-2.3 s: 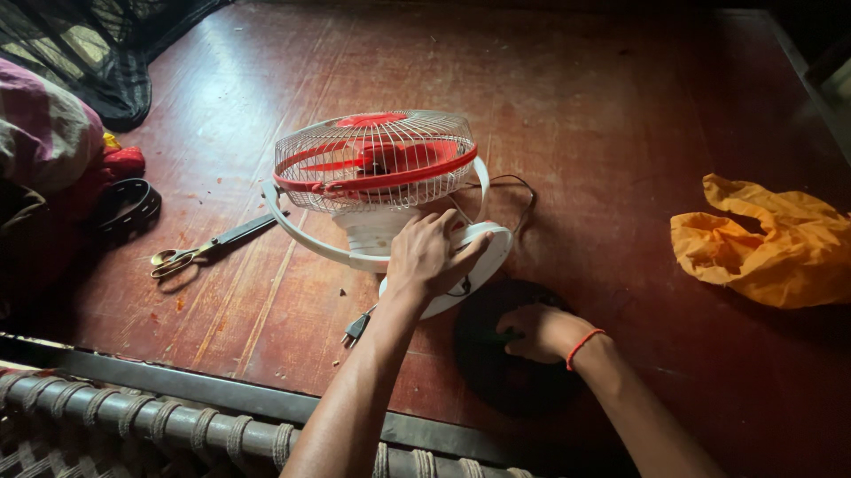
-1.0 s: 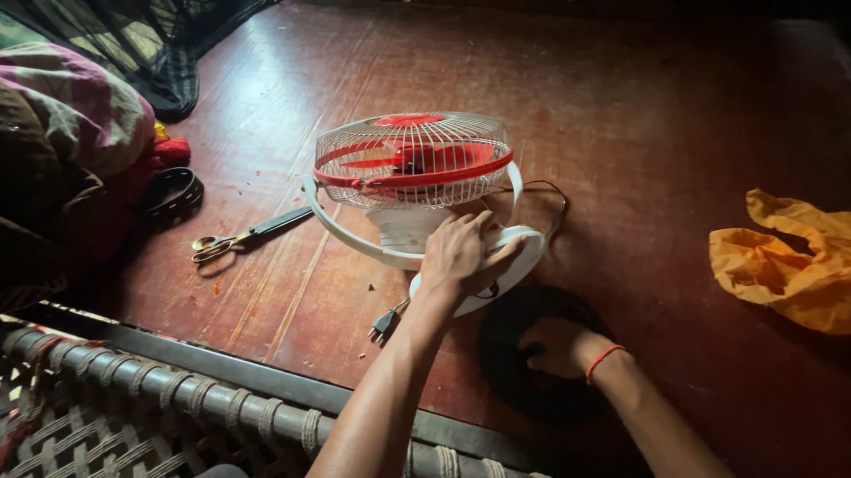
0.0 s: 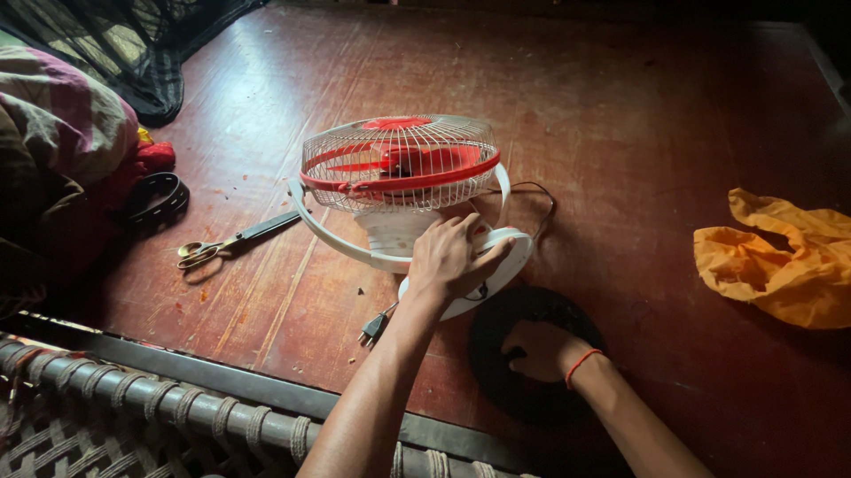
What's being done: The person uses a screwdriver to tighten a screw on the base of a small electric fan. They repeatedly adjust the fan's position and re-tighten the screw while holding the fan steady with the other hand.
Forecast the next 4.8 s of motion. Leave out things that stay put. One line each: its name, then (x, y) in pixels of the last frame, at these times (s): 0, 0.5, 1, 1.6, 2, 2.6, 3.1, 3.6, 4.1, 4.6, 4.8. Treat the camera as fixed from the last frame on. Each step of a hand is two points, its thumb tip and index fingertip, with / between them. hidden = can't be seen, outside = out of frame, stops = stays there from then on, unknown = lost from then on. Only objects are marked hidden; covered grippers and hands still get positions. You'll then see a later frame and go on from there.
left hand: (510, 244)/(479, 229) (510, 244)/(478, 226) (509, 245)/(479, 232) (510, 246)/(479, 230) (505, 252)/(481, 233) (501, 259)/(483, 236) (489, 265)/(477, 241) (486, 239)/(464, 208) (415, 216)/(422, 153) (415, 235)/(425, 160) (422, 240)/(423, 168)

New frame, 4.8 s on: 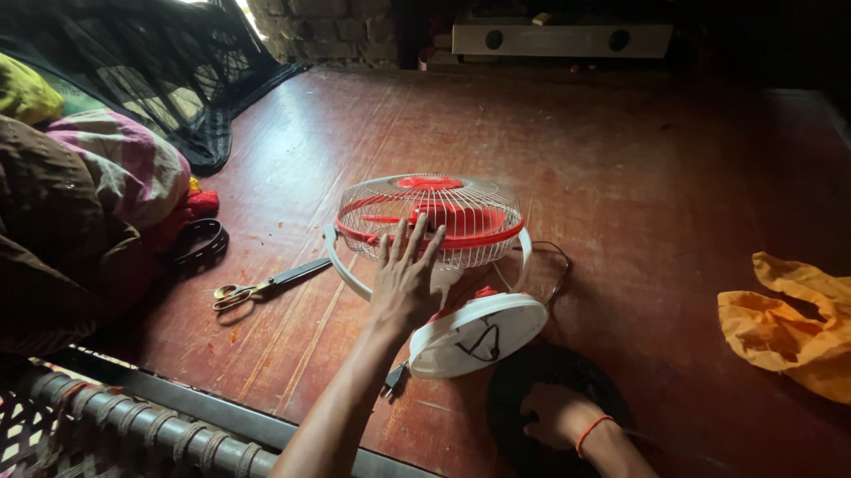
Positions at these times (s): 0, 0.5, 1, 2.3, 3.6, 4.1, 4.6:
left hand: (437, 291)/(439, 224) (499, 298)/(476, 289) (482, 321)/(479, 291) (471, 322)/(480, 289) (477, 320)/(479, 287) (478, 321)/(480, 289) (472, 317)/(480, 289)

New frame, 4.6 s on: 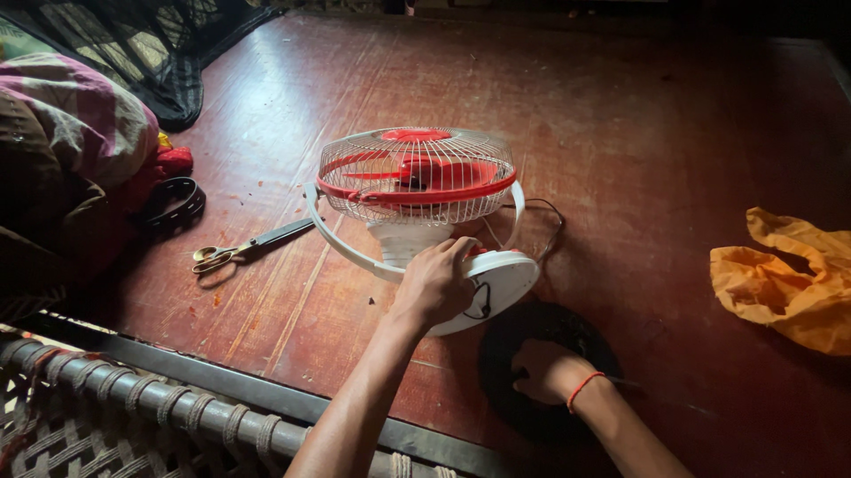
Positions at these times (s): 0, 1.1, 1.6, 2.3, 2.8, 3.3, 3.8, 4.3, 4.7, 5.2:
left hand: (468, 276)/(476, 247) (472, 279)/(478, 249) (472, 279)/(477, 249) (476, 284)/(473, 227) (474, 279)/(472, 249) stops
right hand: (519, 387)/(519, 378) (519, 387)/(518, 376) (519, 385)/(519, 378) (512, 301)/(511, 260) (509, 310)/(511, 249) stops

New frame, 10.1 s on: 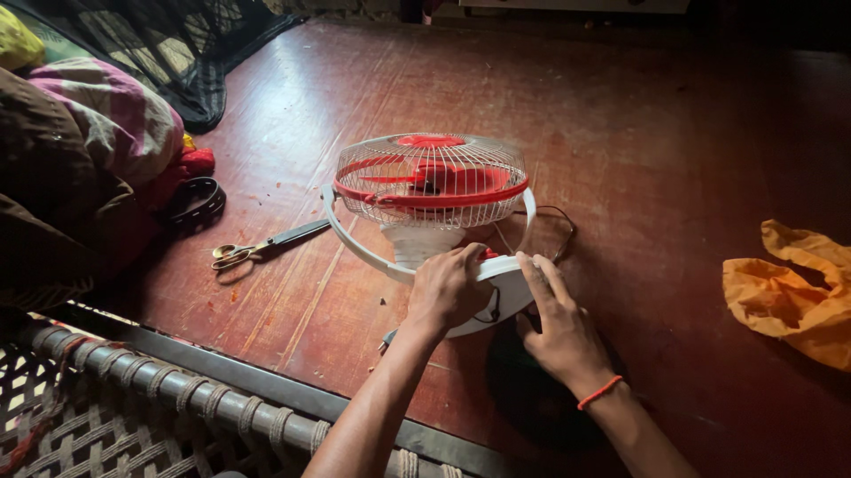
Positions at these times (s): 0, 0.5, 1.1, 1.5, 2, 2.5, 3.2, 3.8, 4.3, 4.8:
right hand: (519, 319)/(521, 252) (518, 316)/(520, 251) (518, 317)/(520, 251) (518, 316)/(521, 250) (518, 317)/(520, 248) (518, 315)/(521, 250) (518, 316)/(521, 250) (517, 314)/(520, 250) (518, 312)/(527, 252) (523, 316)/(524, 271)

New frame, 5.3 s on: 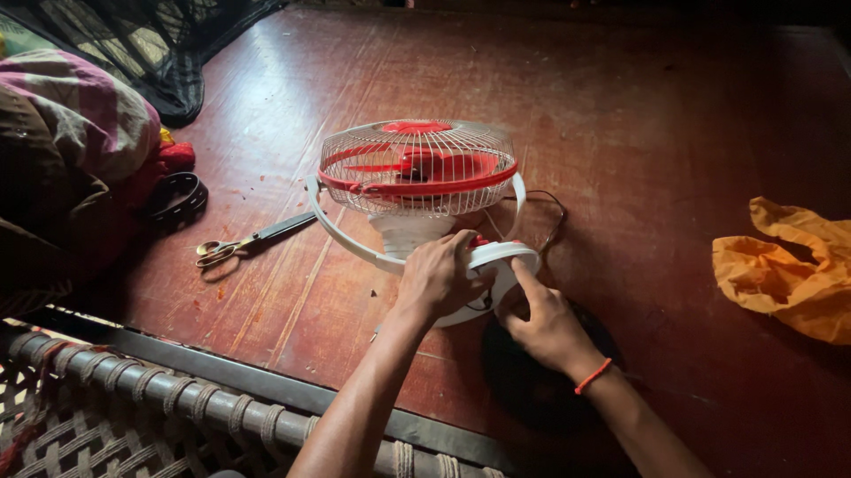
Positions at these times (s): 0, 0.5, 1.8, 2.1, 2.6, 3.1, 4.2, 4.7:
right hand: (499, 311)/(513, 259) (496, 289)/(494, 262) (508, 261)/(502, 252) (503, 265)/(495, 252) (494, 263)/(495, 255) (497, 257)/(496, 256) (494, 259)/(496, 258) (502, 262)/(492, 259)

